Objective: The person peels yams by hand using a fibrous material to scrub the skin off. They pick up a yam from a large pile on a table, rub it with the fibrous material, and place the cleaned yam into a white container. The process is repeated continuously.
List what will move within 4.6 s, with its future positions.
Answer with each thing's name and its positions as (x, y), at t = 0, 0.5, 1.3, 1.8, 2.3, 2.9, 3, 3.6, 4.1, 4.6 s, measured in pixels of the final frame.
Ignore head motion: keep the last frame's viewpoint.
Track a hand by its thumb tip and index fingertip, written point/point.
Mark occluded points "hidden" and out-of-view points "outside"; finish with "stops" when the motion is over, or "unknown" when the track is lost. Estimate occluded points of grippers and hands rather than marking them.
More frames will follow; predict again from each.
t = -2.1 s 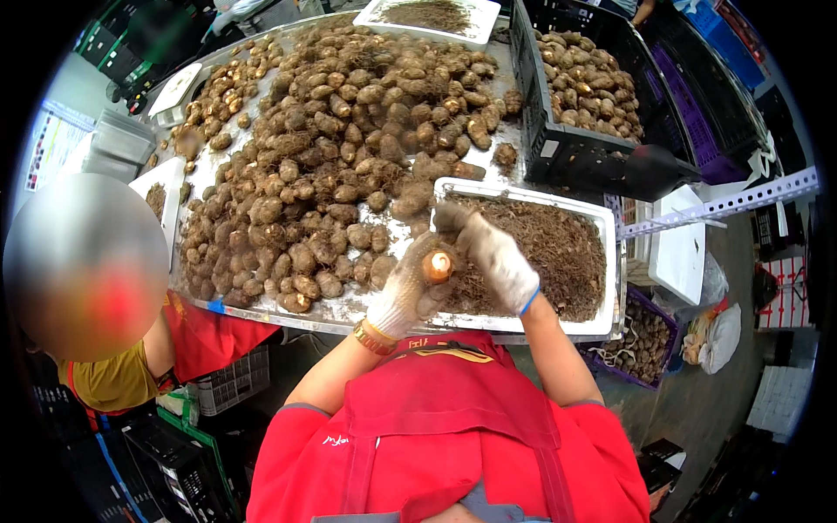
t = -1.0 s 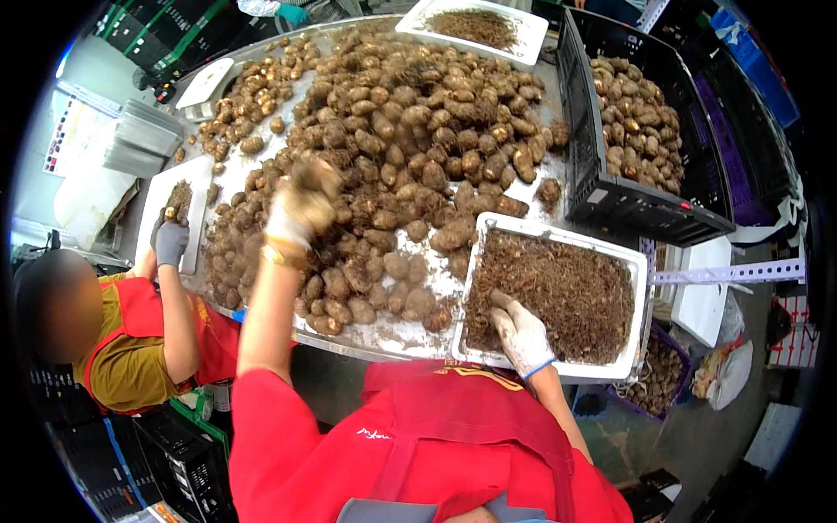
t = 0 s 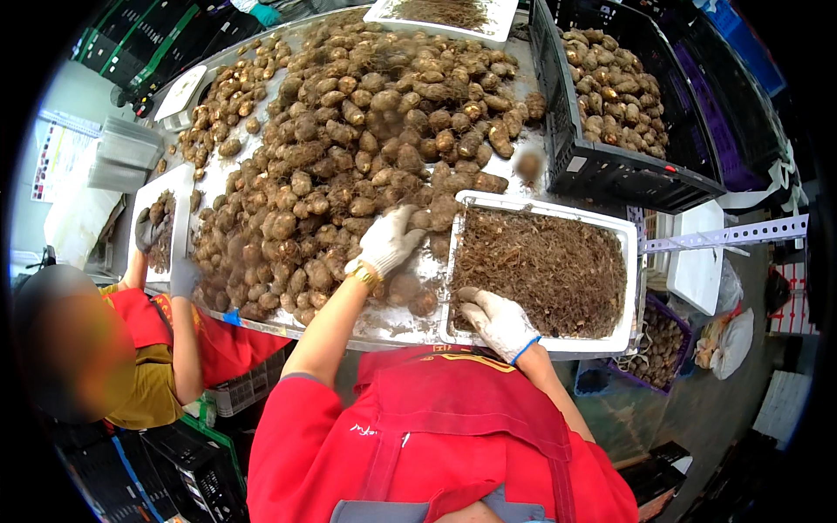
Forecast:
hairy brown yam: (439, 214) (451, 262) (491, 275) (491, 287) (485, 283) (484, 291) (484, 293) (483, 302) (491, 271) (479, 278)
left hand: (421, 231)/(412, 206) (452, 276)/(463, 250) (478, 248)/(488, 238) (491, 275)/(494, 271) (468, 257)/(482, 260) (477, 259)/(493, 263) (485, 276)/(484, 269) (482, 272)/(496, 272) (474, 236)/(494, 249) (466, 238)/(483, 251)
right hand: (470, 308)/(466, 294) (441, 281)/(456, 234) (508, 245)/(509, 224) (504, 268)/(492, 257) (500, 277)/(495, 262) (484, 274)/(490, 239) (490, 262)/(493, 238) (495, 289)/(488, 252) (515, 243)/(505, 229) (488, 280)/(485, 255)

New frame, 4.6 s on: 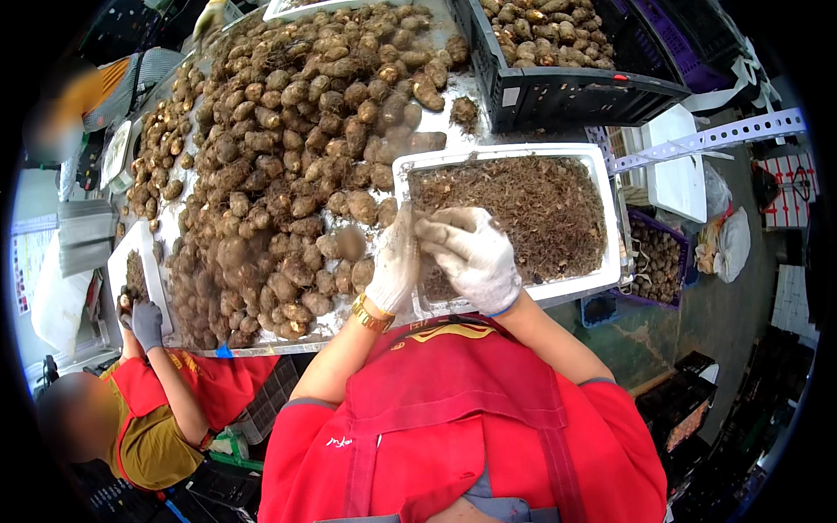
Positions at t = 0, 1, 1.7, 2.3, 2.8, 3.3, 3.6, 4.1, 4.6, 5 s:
hairy brown yam: (426, 251) (421, 233) (420, 222) (436, 210) (436, 212) (437, 215) (439, 214) (406, 230) hidden hidden
left hand: (405, 210)/(431, 217) (423, 241)/(403, 204) (398, 220)/(395, 198) (447, 243)/(442, 230) (427, 220)/(424, 202) (422, 211)/(413, 195) (408, 211)/(408, 188) (390, 214)/(408, 220) (263, 155)/(263, 147) (318, 178)/(310, 179)
right hand: (437, 250)/(424, 226) (432, 247)/(433, 230) (460, 243)/(459, 224) (445, 199)/(435, 194) (426, 193)/(419, 178) (438, 188)/(430, 179) (463, 193)/(436, 168) (429, 225)/(419, 193) (433, 248)/(429, 225) (428, 256)/(423, 231)

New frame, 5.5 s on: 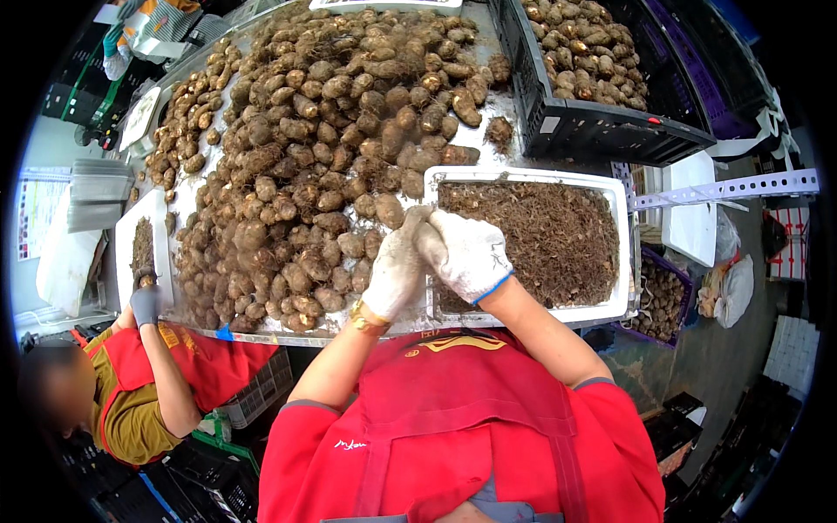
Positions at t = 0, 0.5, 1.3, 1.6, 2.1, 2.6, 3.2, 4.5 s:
brown yam with orange-white tip: (392, 203) (440, 241) (443, 244) (450, 256) (448, 215) (464, 260) (443, 239) hidden
large elongated yam: (466, 109) (466, 109) (466, 109) (466, 109) (466, 109) (466, 109) (466, 109) (473, 93)
left hand: (420, 221)/(447, 221) (434, 236)/(438, 230) (443, 263)/(429, 221) (421, 222)/(441, 230) (412, 214)/(443, 207) (448, 241)/(447, 237) (421, 227)/(445, 224) (470, 123)/(475, 117)
right hand: (423, 236)/(429, 216) (446, 223)/(448, 229) (468, 243)/(465, 216) (462, 228)/(457, 226) (449, 244)/(468, 200) (467, 234)/(459, 234) (467, 231)/(474, 235) (460, 294)/(460, 277)

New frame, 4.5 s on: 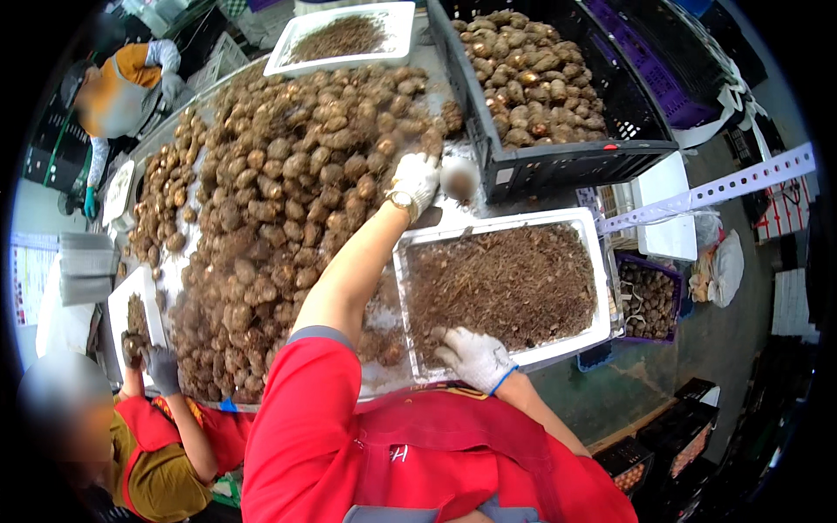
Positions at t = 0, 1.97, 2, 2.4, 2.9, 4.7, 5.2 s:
large elongated yam: (430, 145) (423, 338) (425, 333) (418, 339) (419, 350) hidden (365, 312)
left hand: (431, 178)/(435, 169) (398, 307)/(400, 303) (402, 307)/(401, 303) (390, 297)/(421, 300) (399, 313)/(426, 318) (420, 328)/(418, 319) (396, 315)/(387, 296)
right hand: (441, 351)/(439, 334) (446, 334)/(443, 334) (445, 336)/(442, 333) (453, 330)/(452, 308) (452, 335)/(449, 327) (418, 325)/(422, 321) (422, 312)/(420, 300)

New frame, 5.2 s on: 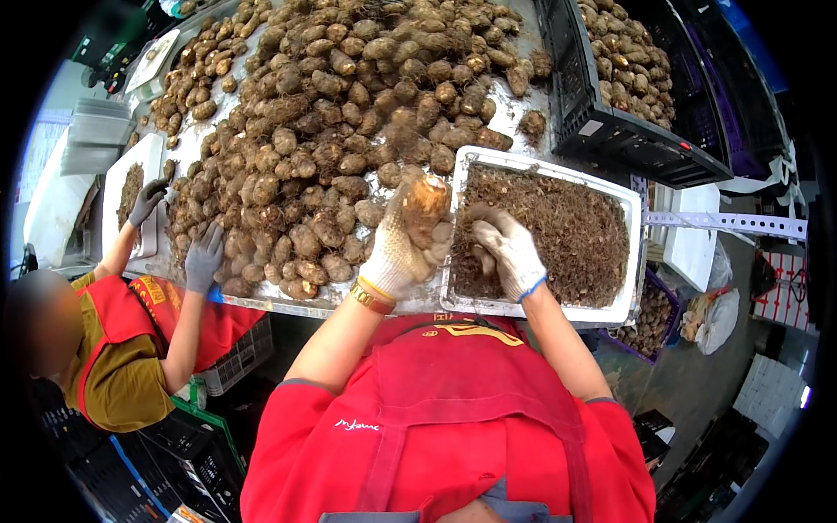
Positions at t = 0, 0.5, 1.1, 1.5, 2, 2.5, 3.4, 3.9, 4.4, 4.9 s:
large elongated yam: (425, 207) (444, 238) (446, 242) (446, 240) (458, 245) (455, 253) (445, 259) (429, 244) (422, 232) (426, 252)
left hand: (447, 224)/(441, 203) (404, 192)/(451, 194) (441, 240)/(448, 218) (444, 244)/(456, 214) (447, 240)/(454, 224) (443, 263)/(456, 229) (432, 252)/(443, 236) (433, 252)/(421, 223) (406, 219)/(425, 203) (416, 249)/(420, 226)
right hand: (475, 229)/(471, 219) (462, 258)/(470, 212) (484, 231)/(472, 221) (461, 241)/(467, 210) (468, 247)/(468, 217) (472, 256)/(472, 224) (479, 243)/(468, 225) (431, 220)/(431, 216) (450, 211)/(442, 195) (435, 233)/(430, 213)

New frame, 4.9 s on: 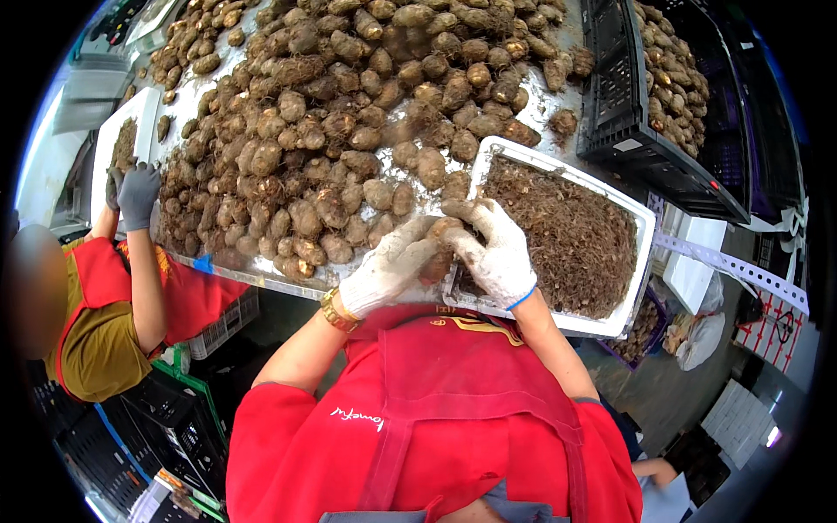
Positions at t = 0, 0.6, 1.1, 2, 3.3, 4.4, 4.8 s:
large elongated yam: (439, 248) (386, 209) hidden hidden hidden hidden hidden
oval brown yam: hidden hidden hidden (467, 225) (487, 252) (485, 239) (471, 240)
left hand: (430, 245)/(435, 217) (365, 187)/(379, 175) (368, 99)/(371, 92) (461, 195)/(476, 192) (478, 232)/(484, 214) (470, 247)/(467, 224) (467, 252)/(455, 212)
right hand: (453, 232)/(451, 208) (463, 188)/(459, 182) (473, 243)/(470, 236) (472, 229)/(483, 185) (513, 233)/(500, 202) (492, 253)/(484, 252) (562, 247)/(545, 209)

